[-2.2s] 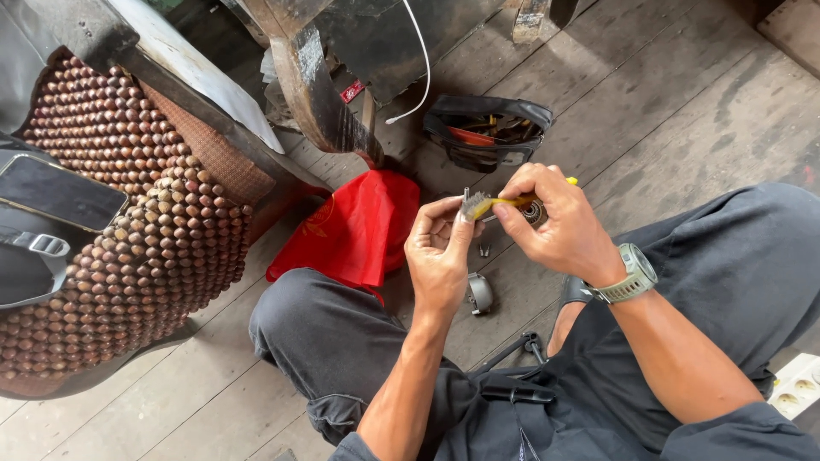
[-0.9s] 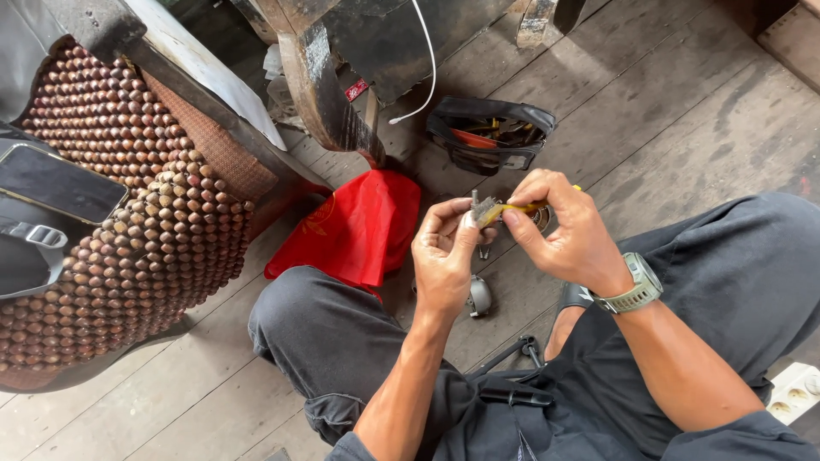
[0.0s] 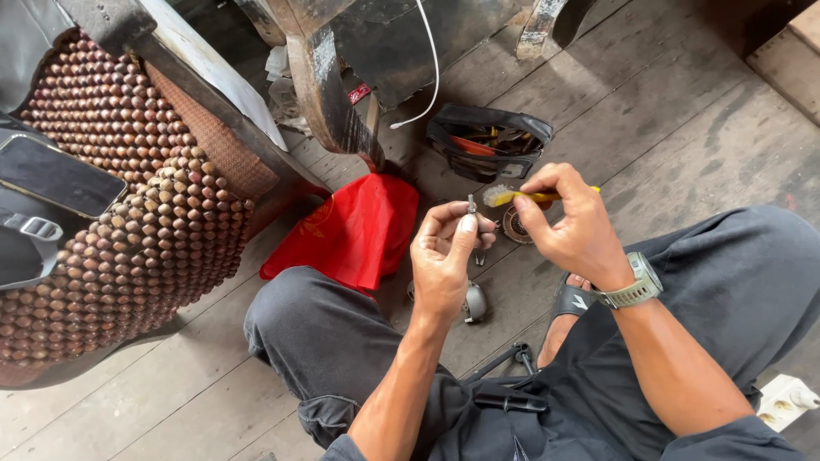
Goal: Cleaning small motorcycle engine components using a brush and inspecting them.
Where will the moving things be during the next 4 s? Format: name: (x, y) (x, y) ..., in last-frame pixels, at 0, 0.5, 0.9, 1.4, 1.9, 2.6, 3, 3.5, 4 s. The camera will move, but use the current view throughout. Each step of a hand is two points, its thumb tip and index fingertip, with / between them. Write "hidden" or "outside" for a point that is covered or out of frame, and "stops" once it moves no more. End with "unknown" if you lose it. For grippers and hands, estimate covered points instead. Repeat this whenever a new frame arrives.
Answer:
yellow toothbrush: (538, 196) (525, 210) (528, 209) (546, 195) (530, 208) (532, 204) (541, 199) (536, 207) (543, 202)
right hand: (520, 198)/(527, 189) (507, 212)/(516, 206) (510, 211)/(518, 205) (527, 197)/(535, 190) (507, 211)/(515, 206) (514, 206)/(522, 201) (521, 201)/(528, 196) (517, 210)/(524, 206) (521, 202)/(530, 199)

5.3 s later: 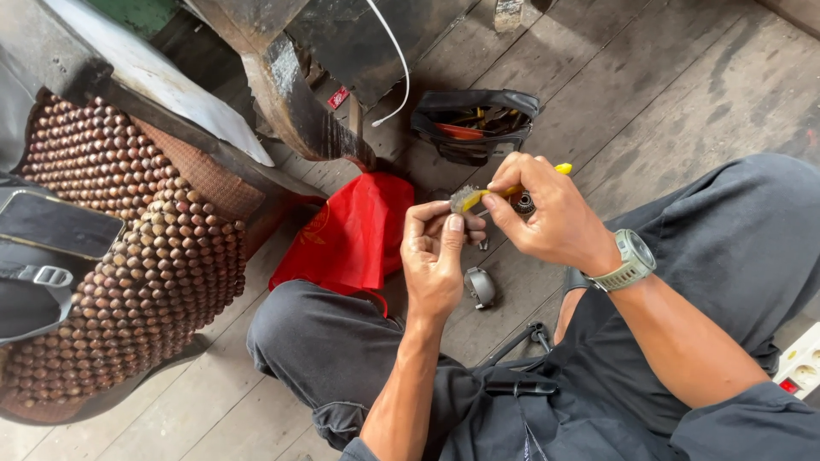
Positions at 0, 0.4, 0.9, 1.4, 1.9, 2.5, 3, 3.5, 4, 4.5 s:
yellow toothbrush: (510, 188) (526, 172) (519, 183) (527, 175) (524, 182) (525, 192) (527, 194) (521, 201) (546, 165) (528, 196)
right hand: (490, 194)/(496, 190) (496, 183)/(503, 183) (491, 196)/(501, 193) (496, 185)/(505, 188) (503, 189)/(509, 186) (506, 196)/(502, 194) (505, 201)/(508, 202) (499, 207)/(502, 208) (514, 167)/(519, 170) (504, 196)/(502, 192)

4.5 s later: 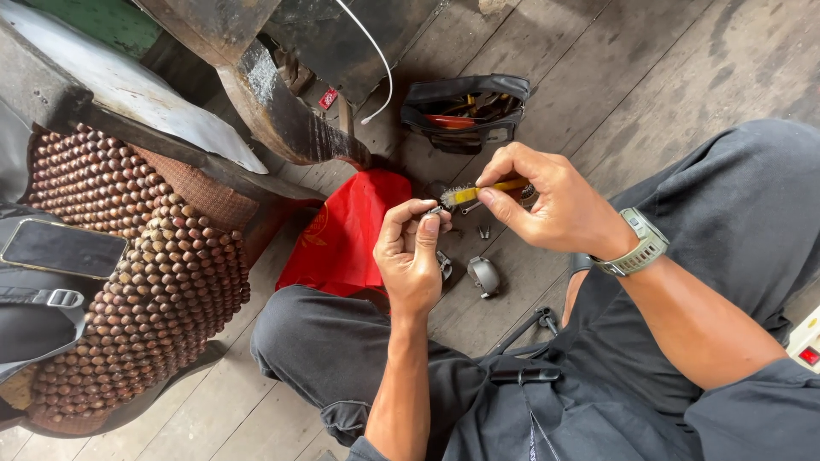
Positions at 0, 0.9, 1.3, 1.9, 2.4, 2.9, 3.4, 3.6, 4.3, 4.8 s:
yellow toothbrush: (507, 186) (506, 194) (503, 202) (499, 188) (518, 174) (508, 186) (507, 191) (505, 191) (505, 200) (499, 208)
left hand: (432, 214)/(431, 203) (432, 214)/(433, 210) (422, 213)/(435, 218) (419, 212)/(436, 222) (427, 212)/(429, 201) (429, 209)/(424, 188) (436, 214)/(424, 201) (437, 214)/(431, 199) (437, 216)/(441, 217) (425, 215)/(436, 216)
right hand: (483, 187)/(481, 184) (481, 198)/(480, 197) (474, 207)/(475, 204) (474, 196)/(476, 194) (499, 171)/(498, 162) (489, 189)/(483, 174) (491, 196)/(484, 192) (491, 196)/(482, 193) (487, 202)/(491, 209) (480, 204)/(482, 209)

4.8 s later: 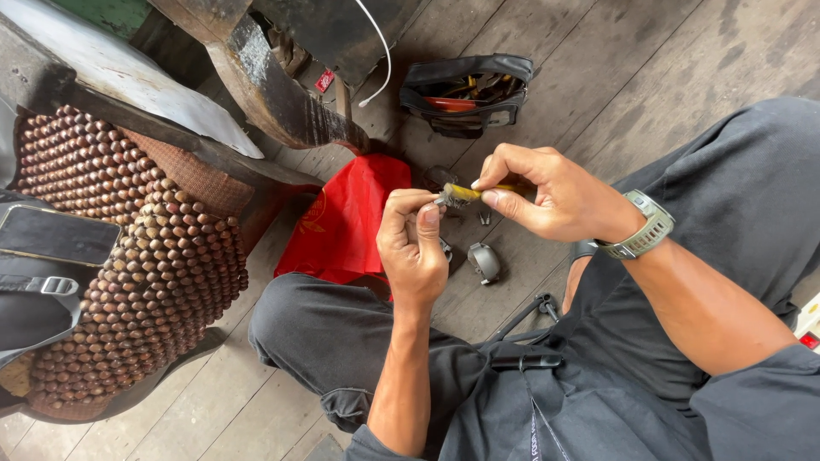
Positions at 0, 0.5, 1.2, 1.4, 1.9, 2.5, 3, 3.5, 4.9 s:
yellow toothbrush: (505, 193) (517, 162) (506, 183) (505, 185) (510, 177) (511, 180) stops
left hand: (428, 201)/(439, 202) (418, 200)/(432, 206) (427, 197)/(442, 220) (424, 197)/(442, 221) (439, 194)/(438, 188) (438, 195)/(444, 193) (437, 195)/(445, 200) (433, 195)/(446, 209) (430, 195)/(449, 211)
right hand: (485, 189)/(487, 194) (497, 163)/(496, 162) (489, 191)/(494, 194) (485, 189)/(488, 191) (492, 180)/(490, 180) (490, 184)/(491, 186) (493, 185)/(492, 187) stops

